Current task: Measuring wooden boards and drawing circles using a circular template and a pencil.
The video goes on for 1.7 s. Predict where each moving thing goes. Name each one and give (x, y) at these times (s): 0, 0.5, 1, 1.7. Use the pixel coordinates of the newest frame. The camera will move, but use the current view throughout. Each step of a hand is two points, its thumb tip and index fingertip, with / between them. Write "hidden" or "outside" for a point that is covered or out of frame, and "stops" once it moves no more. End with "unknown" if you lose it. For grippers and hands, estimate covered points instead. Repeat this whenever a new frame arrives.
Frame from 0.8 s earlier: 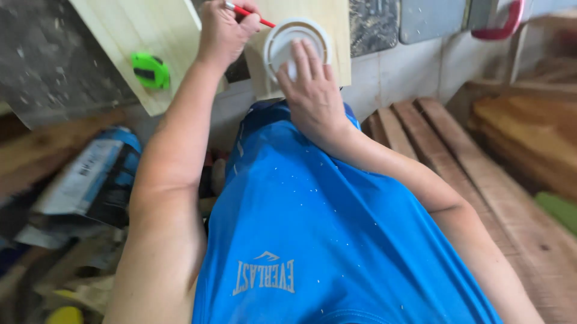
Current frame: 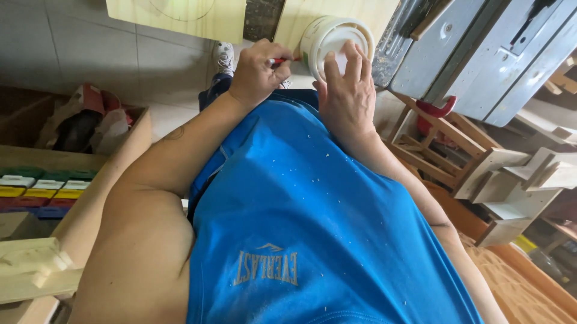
white round plastic tub: (336, 50) (371, 50) (433, 72) (429, 73)
red pencil: (278, 61) hidden hidden outside
right hand: (319, 83)/(329, 56) (353, 77)/(402, 18) (413, 80)/(469, 50) (406, 77)/(471, 55)

